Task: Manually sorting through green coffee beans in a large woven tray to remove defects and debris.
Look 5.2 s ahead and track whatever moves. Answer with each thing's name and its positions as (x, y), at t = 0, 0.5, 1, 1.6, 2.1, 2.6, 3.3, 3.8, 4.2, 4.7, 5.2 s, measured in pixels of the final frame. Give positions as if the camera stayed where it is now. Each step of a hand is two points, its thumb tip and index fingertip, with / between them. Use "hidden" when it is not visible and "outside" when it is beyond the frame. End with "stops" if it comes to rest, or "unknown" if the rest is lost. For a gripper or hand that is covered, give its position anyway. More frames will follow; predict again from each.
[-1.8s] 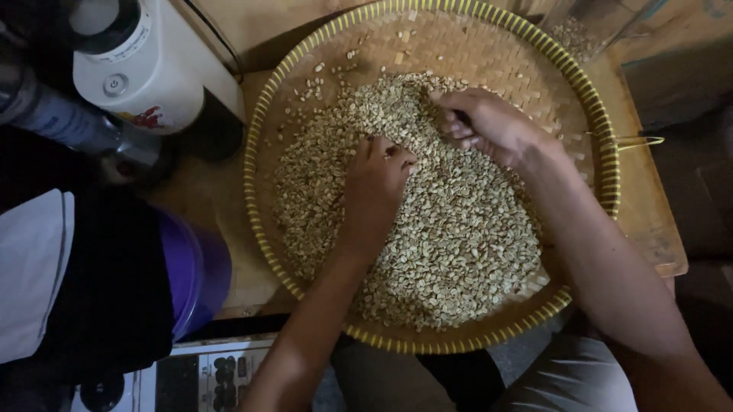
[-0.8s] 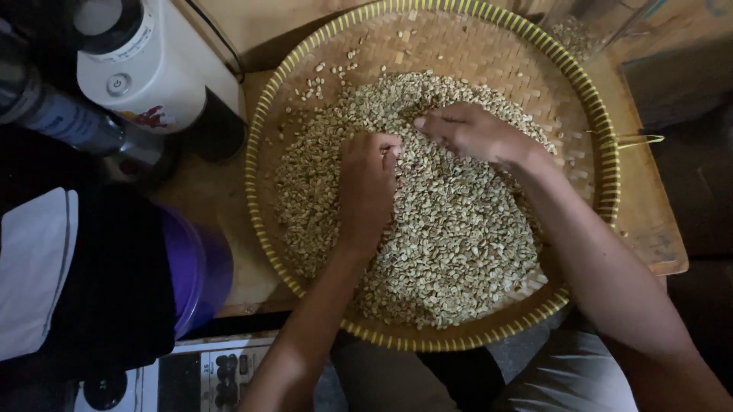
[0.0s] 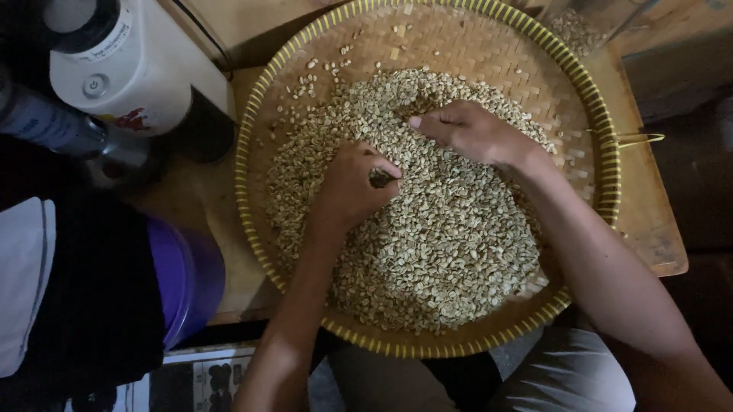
left hand: (394, 181)/(398, 177) (388, 159)/(391, 159) (415, 153)/(395, 144) (441, 187)/(438, 174) (400, 160)/(405, 155) (396, 165)/(397, 167) (428, 188)/(427, 184) (388, 153)/(393, 154) (384, 157)/(388, 155) (395, 161)/(400, 162) (383, 157)/(385, 157)
right hand: (425, 125)/(449, 157) (422, 132)/(433, 157) (410, 133)/(423, 165) (431, 101)/(447, 130) (426, 114)/(432, 140) (432, 186)/(428, 173) (442, 99)/(439, 118) (435, 164)/(448, 156) (439, 146)/(439, 136) (437, 145)/(430, 137) (443, 164)/(435, 159)

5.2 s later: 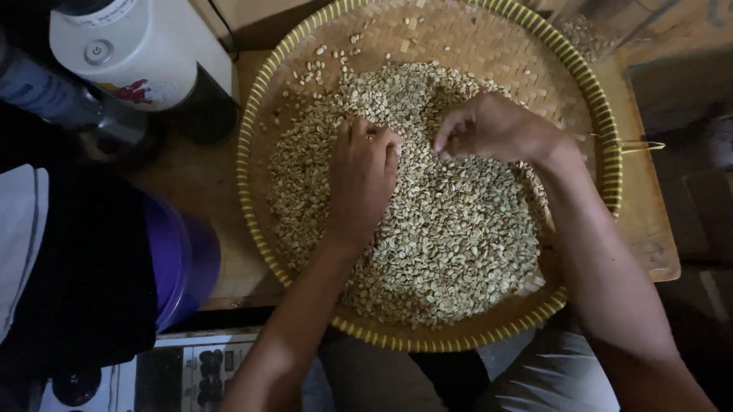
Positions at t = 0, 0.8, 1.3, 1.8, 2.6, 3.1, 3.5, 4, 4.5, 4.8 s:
left hand: (387, 148)/(390, 148) (406, 160)/(409, 160) (409, 163)/(413, 162) (411, 166)/(414, 161) (413, 164)/(419, 161) (410, 165)/(416, 160) (411, 165)/(414, 161) (406, 164)/(405, 162) (410, 169)/(428, 164) (413, 170)/(418, 167)
right hand: (448, 158)/(440, 153) (450, 170)/(441, 160) (448, 152)/(442, 145) (443, 105)/(454, 126) (449, 141)/(432, 144) (441, 162)/(433, 155) (437, 167)/(431, 152) (445, 115)/(437, 134) (444, 114)/(432, 135) (444, 165)/(440, 158)

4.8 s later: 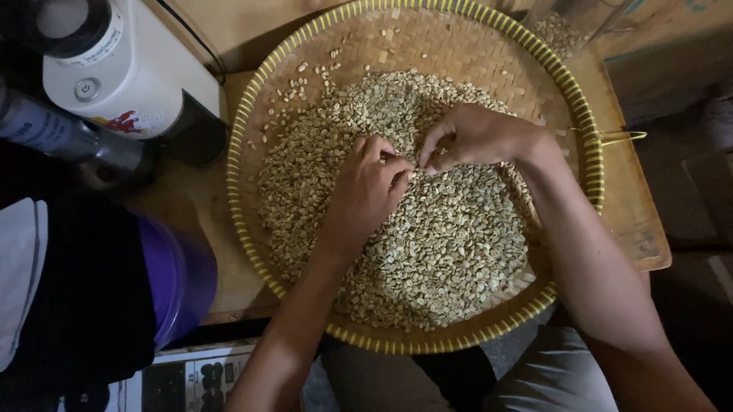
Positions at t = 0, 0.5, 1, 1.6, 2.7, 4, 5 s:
left hand: (400, 176)/(404, 172) (401, 173)/(403, 170) (402, 173)/(404, 169) (413, 182)/(414, 178) (391, 145)/(390, 138) (384, 139)/(377, 124) (388, 170)/(398, 156)
right hand: (428, 169)/(425, 162) (428, 175)/(422, 163) (427, 170)/(421, 160) (426, 118)/(419, 120) (416, 101)/(409, 121) (408, 128)/(392, 138) (419, 85)/(433, 112)

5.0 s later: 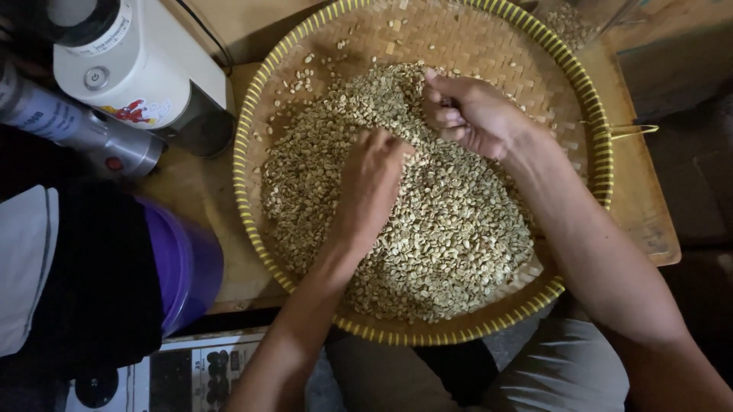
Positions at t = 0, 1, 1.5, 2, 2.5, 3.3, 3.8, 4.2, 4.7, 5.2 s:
left hand: (397, 161)/(407, 147) (402, 158)/(412, 153) (394, 155)/(396, 147) (395, 158)/(402, 152) (392, 162)/(406, 150) (409, 173)/(406, 170) (395, 148)/(395, 149) (396, 145)/(400, 145) (394, 134)/(395, 132) (390, 123)/(391, 110)
right hand: (430, 74)/(443, 102) (426, 116)/(420, 117) (430, 148)/(415, 139) (423, 138)/(418, 136) (429, 94)/(433, 123) (423, 126)/(420, 137) (427, 164)/(418, 154) (425, 152)/(416, 146) (402, 112)/(401, 149) (447, 75)/(437, 77)

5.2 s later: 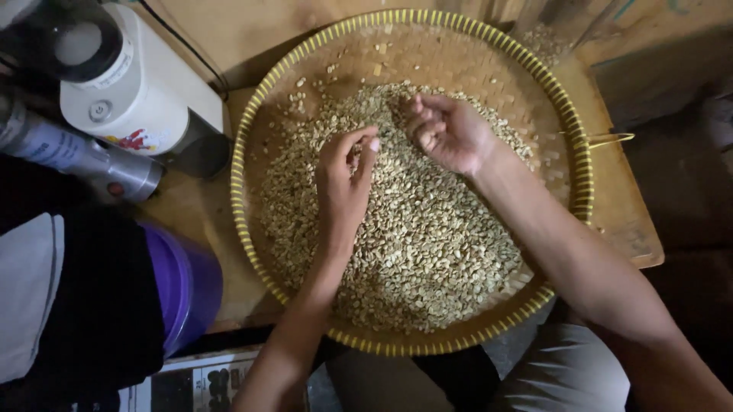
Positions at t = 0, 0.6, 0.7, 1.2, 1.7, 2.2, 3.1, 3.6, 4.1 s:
small handful of defective coffee beans: (432, 126) (463, 93) (472, 92) (483, 83) (477, 102) (548, 62) outside stops
left hand: (376, 143)/(377, 131) (387, 154)/(385, 140) (389, 154)/(385, 141) (393, 159)/(389, 146) (393, 161)/(392, 152) (391, 171)/(392, 163) (404, 175)/(397, 165) stops
right hand: (429, 95)/(419, 98) (477, 52)/(453, 36) (485, 50)/(442, 38) (507, 40)/(481, 15) (486, 81)/(485, 79) (563, 34)/(574, 33) outside outside outside

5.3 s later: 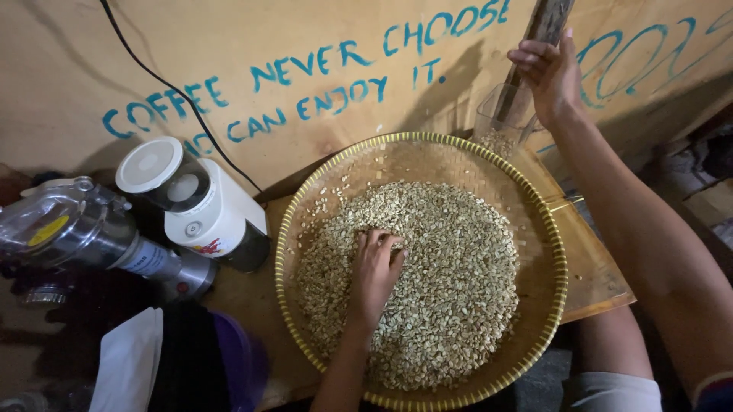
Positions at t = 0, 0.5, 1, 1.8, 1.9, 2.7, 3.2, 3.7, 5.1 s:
left hand: (404, 249)/(399, 241) (400, 252)/(398, 241) (395, 255)/(394, 243) (393, 249)/(395, 247) (395, 249)/(397, 248) (392, 247)/(391, 241) (408, 255)/(394, 237) (386, 247)/(384, 238) (405, 253)/(394, 246)
right hand: (577, 38)/(527, 48) (485, 93)/(477, 101) (418, 225)/(409, 221) (451, 270)/(445, 267) (447, 276)/(440, 274) (437, 279)/(431, 286) (407, 229)/(399, 228) (421, 264)/(406, 258) (425, 237)/(417, 232)

